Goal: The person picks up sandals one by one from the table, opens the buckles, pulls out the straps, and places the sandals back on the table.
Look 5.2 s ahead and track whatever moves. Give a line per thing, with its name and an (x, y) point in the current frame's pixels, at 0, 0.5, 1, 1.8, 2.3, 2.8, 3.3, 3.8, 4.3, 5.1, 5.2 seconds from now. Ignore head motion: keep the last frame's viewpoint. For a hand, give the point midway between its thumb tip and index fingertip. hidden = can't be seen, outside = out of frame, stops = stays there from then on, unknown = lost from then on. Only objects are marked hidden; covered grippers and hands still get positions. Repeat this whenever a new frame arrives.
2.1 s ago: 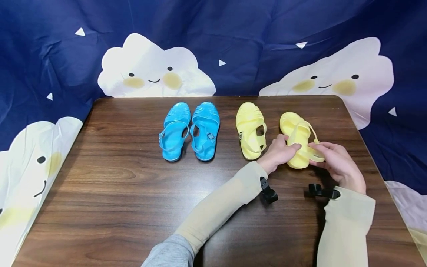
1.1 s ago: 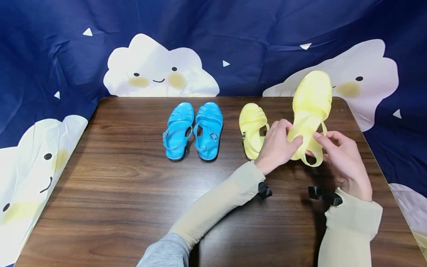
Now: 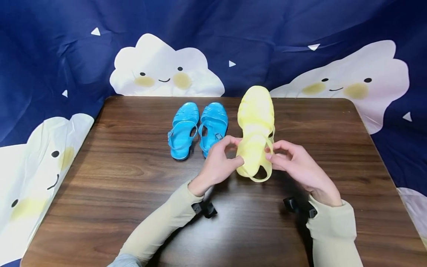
yellow sandal: (256, 131) (239, 157) (236, 178) stops
left hand: (246, 152) (231, 175) (229, 193) (232, 192) (237, 189) (251, 203) (254, 206) stops
right hand: (270, 155) (257, 179) (255, 195) (256, 197) (260, 197) (261, 197) (260, 196) stops

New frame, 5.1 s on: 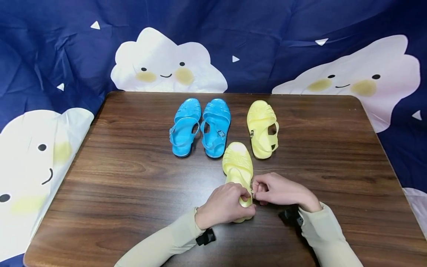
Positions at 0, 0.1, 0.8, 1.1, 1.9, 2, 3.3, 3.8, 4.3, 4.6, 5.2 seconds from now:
left hand: (254, 206) (255, 206) (256, 203) (256, 204) (255, 203) (256, 203) (251, 187) (250, 186) (249, 186) stops

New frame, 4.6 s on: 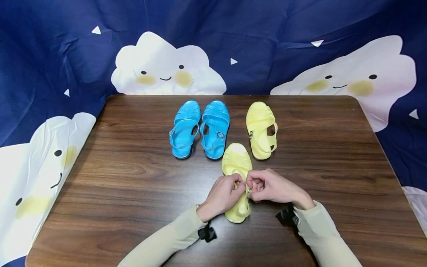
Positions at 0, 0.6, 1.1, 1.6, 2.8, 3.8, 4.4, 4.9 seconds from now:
left hand: (248, 185) (246, 184) (242, 179) (241, 177) (244, 190) (228, 172) (233, 181) (237, 183)

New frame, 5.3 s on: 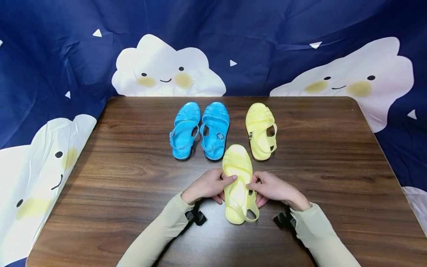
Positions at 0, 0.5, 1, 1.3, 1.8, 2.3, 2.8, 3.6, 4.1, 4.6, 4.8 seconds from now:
yellow sandal: (238, 182) (239, 177) (241, 165) (243, 159) (249, 144) (263, 136) (286, 130) (305, 125) (303, 128) (302, 129) (300, 130)
left hand: (238, 183) (239, 180) (242, 171) (242, 166) (246, 157) (261, 149) (282, 149) (304, 145) stops
right hand: (254, 187) (256, 182) (257, 174) (257, 169) (262, 158) (276, 149) (298, 142) (316, 133) stops

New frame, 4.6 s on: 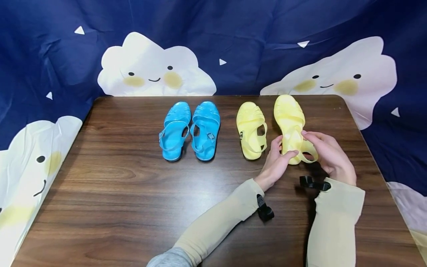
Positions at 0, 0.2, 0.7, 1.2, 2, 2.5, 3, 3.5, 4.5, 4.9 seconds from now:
left hand: (293, 142) (293, 141) (293, 140) (292, 140) (303, 164) (280, 168) (191, 126) (196, 146) (201, 132) (202, 133)
right hand: (307, 134) (307, 133) (308, 129) (308, 130) (319, 125) (355, 123) (364, 121) (253, 123) (220, 139) (221, 139)

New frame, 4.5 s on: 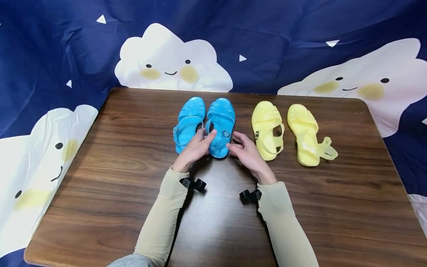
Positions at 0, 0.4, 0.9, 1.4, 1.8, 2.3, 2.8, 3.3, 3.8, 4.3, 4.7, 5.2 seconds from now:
blue sandal: (221, 128) (222, 129) (225, 133) (227, 143) stops
left hand: (217, 130) (217, 130) (222, 136) (223, 145) (223, 147) (225, 146) (223, 142) (240, 156) stops
right hand: (235, 138) (236, 138) (240, 141) (240, 150) (238, 154) stops

